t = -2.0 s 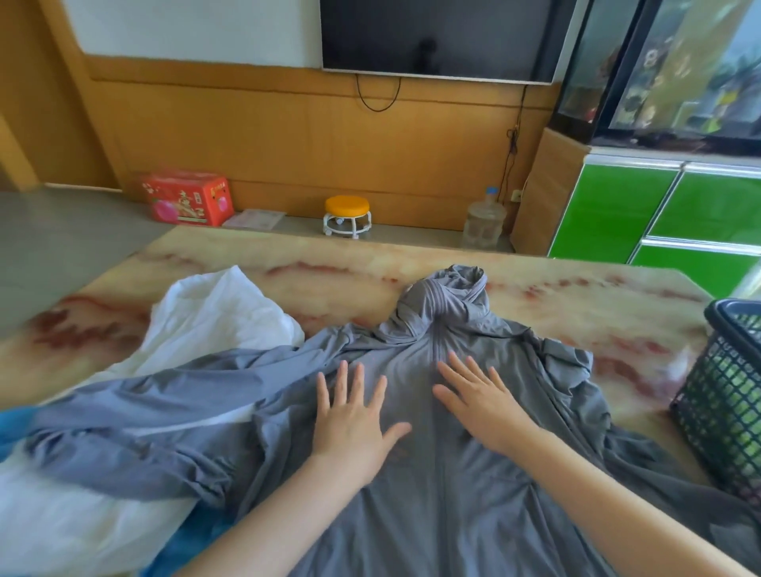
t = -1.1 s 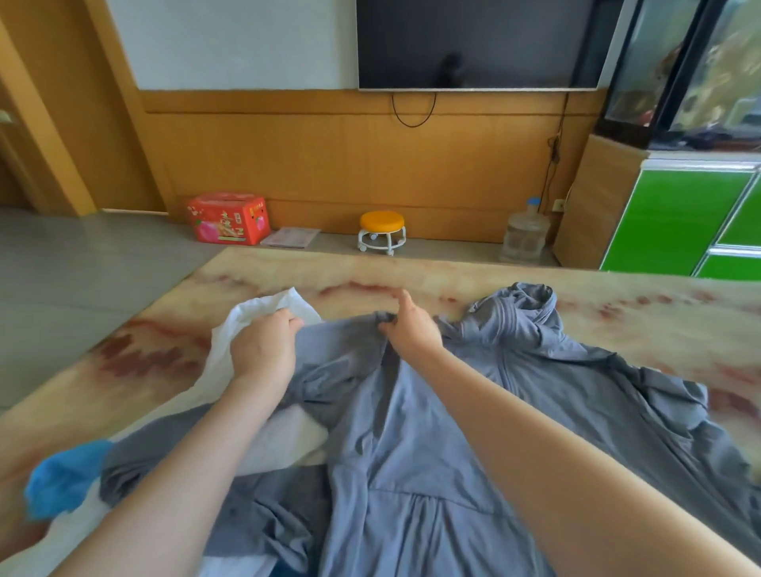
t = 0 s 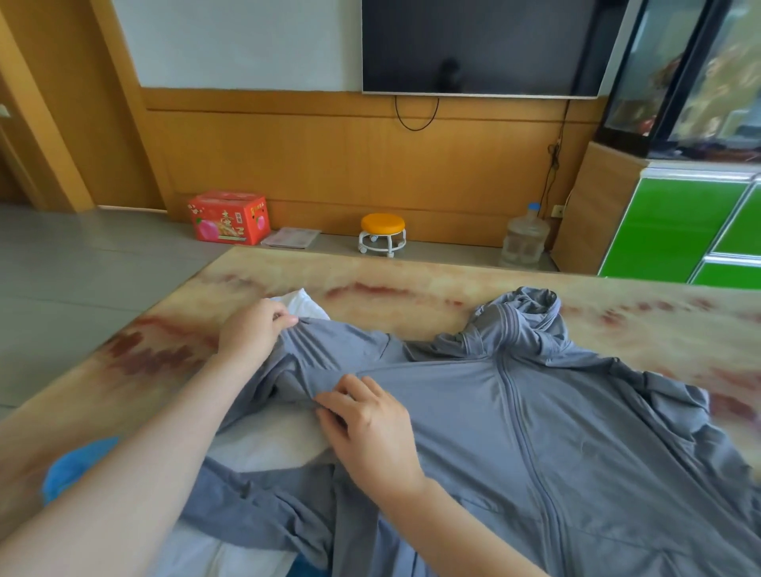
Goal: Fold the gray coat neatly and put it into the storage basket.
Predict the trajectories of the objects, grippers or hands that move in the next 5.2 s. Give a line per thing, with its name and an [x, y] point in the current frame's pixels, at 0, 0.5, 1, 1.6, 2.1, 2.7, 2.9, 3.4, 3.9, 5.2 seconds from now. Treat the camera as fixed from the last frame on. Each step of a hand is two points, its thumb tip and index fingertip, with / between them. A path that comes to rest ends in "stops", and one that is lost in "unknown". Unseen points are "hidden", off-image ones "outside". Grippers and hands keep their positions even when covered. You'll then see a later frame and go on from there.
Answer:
gray hooded coat: [499, 452] [503, 454] [492, 451] [493, 463] [500, 450] [499, 464] [505, 468] [492, 460] [501, 461] [540, 510]
left hand: [293, 315]/[284, 330] [271, 364]/[240, 373] [248, 351]/[237, 361] [444, 363]/[442, 340] [417, 313]/[410, 310] [653, 460]/[621, 408] [665, 467]/[616, 401] [652, 448]/[618, 399] [643, 419]/[601, 376] [705, 572]/[637, 511]
right hand: [323, 409]/[316, 418] [291, 431]/[302, 411] [266, 436]/[262, 452] [553, 388]/[550, 372] [580, 340]/[585, 335] [667, 393]/[694, 412] [714, 350]/[721, 360] [653, 377]/[666, 382] [636, 341]/[650, 335] outside

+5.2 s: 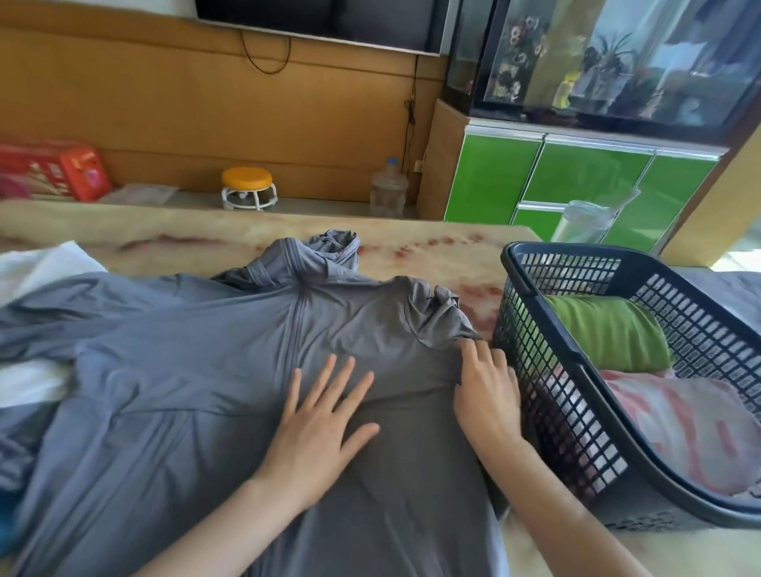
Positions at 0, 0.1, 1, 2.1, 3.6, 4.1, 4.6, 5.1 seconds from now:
gray hooded coat: [274, 404] [286, 405] [282, 366] [263, 387] [275, 425] [268, 435] [258, 439] [274, 434]
left hand: [373, 418]/[358, 392] [331, 405]/[315, 388] [292, 362]/[285, 357] [209, 317]/[227, 302] [277, 405]/[274, 362] [339, 382]/[345, 370] [405, 374]/[419, 366] [286, 341]/[299, 339]
right hand: [461, 381]/[458, 350] [421, 382]/[421, 348] [325, 232]/[363, 232] [314, 438]/[287, 410] [340, 433]/[335, 404] [507, 426]/[494, 387] [494, 333]/[489, 319] [405, 336]/[392, 312]

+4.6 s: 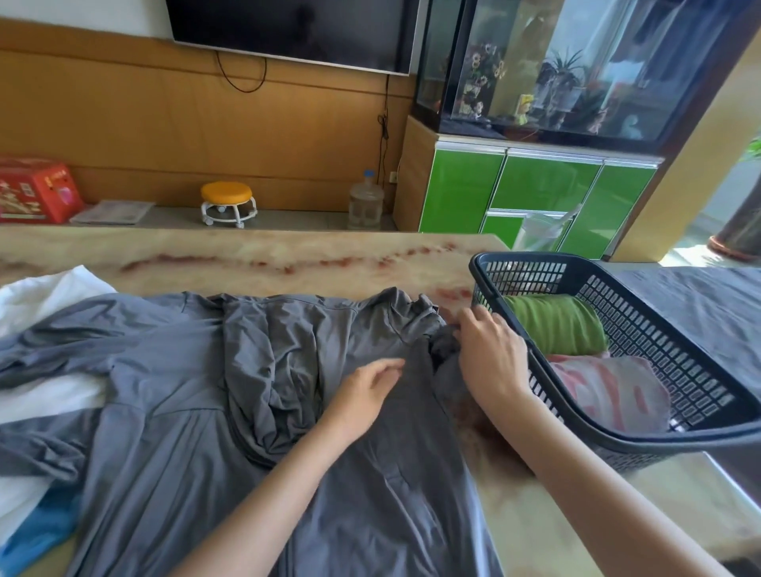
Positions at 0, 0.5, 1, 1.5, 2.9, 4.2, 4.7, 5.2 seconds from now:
gray hooded coat: [279, 428] [291, 425] [288, 420] [288, 413] [280, 401] [287, 398] [283, 390] [285, 384]
left hand: [398, 368]/[409, 361] [295, 347]/[307, 344] [268, 346]/[259, 340] [240, 340]/[235, 333] [322, 325]/[319, 321] [380, 315]/[376, 319] [407, 301]/[392, 292] [434, 294]/[429, 297]
right hand: [467, 331]/[463, 320] [395, 338]/[384, 318] [400, 352]/[394, 332] [386, 363]/[393, 357] [389, 309]/[399, 315] [417, 373]/[419, 370] [411, 380]/[416, 360] [431, 382]/[432, 370]

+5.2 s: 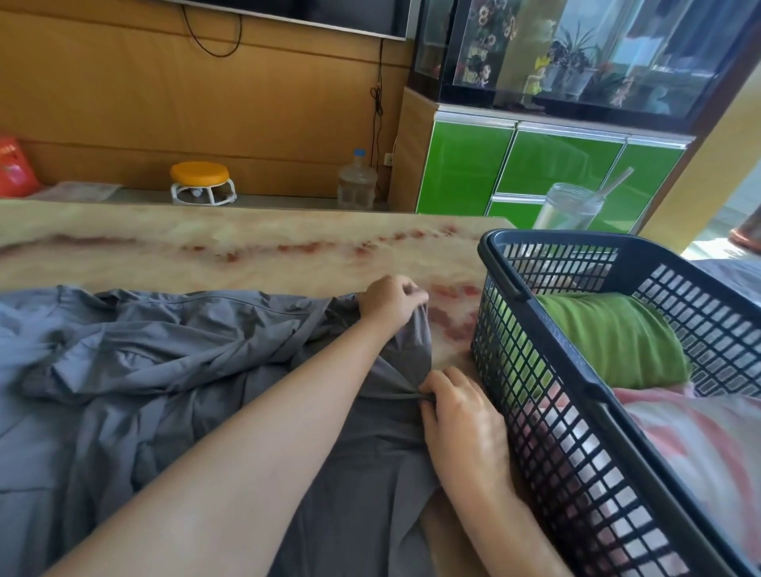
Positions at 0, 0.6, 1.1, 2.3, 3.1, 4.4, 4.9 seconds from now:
gray hooded coat: [190, 428] [189, 437] [149, 530] outside outside [201, 486] [202, 480]
left hand: [426, 291]/[419, 294] [406, 319]/[419, 318] [445, 571]/[415, 567] outside/[434, 542] outside/[494, 530] [112, 381]/[114, 365] [100, 329]/[104, 332]
right hand: [418, 424]/[419, 407] [429, 396]/[422, 365] [425, 464]/[453, 430] outside outside [306, 351]/[297, 337] [281, 314]/[291, 304]

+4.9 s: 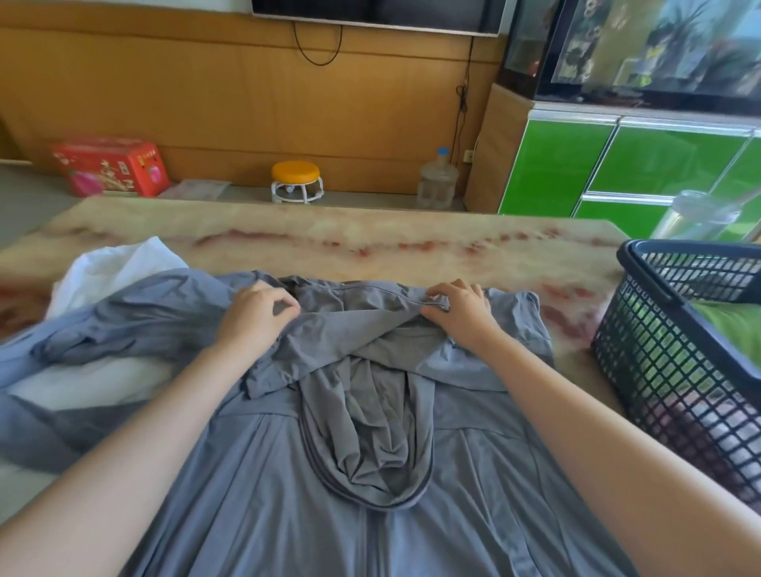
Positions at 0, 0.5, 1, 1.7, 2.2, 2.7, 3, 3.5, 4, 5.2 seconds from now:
gray hooded coat: [369, 428] [368, 427] [366, 421] [365, 412] [369, 408] [371, 414] [371, 406] [365, 406] [338, 425] [368, 399]
left hand: [299, 306]/[299, 308] [305, 354]/[301, 350] [273, 277]/[266, 279] [214, 323]/[259, 311] [270, 309]/[275, 300] [314, 317]/[317, 293] [313, 329]/[294, 297] [294, 327]/[294, 307] [20, 393]/outside [230, 300]/[235, 279]
right hand: [424, 303]/[427, 295] [416, 324]/[417, 315] [388, 317]/[393, 304] [390, 347]/[388, 352] [435, 314]/[432, 304] [456, 310]/[462, 307] [453, 287]/[466, 253] [442, 321]/[454, 283] [74, 455]/[109, 416] [413, 358]/[440, 336]

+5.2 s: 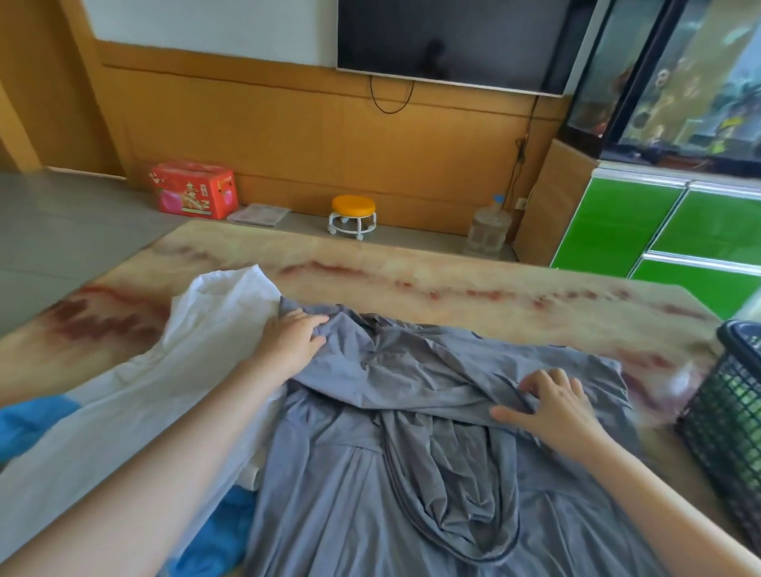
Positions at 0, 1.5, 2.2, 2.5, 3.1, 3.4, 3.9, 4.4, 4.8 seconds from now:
gray hooded coat: [446, 446] [442, 459] [450, 454] [454, 455] [452, 459] [456, 465] [448, 458] [468, 475] [467, 459]
left hand: [323, 332]/[327, 312] [369, 352]/[359, 320] [420, 402]/[407, 360] [429, 406]/[422, 363] [427, 411]/[424, 368] [427, 409]/[422, 368] [416, 393]/[411, 361] [294, 426]/[270, 425] [233, 430]/[235, 426]
right hand: [493, 411]/[518, 392] [451, 342]/[459, 339] [578, 391]/[586, 382] [576, 400]/[584, 404] [609, 393]/[613, 390] [574, 418]/[588, 417] [597, 440]/[586, 429] [344, 371]/[346, 377] [297, 358]/[317, 389]

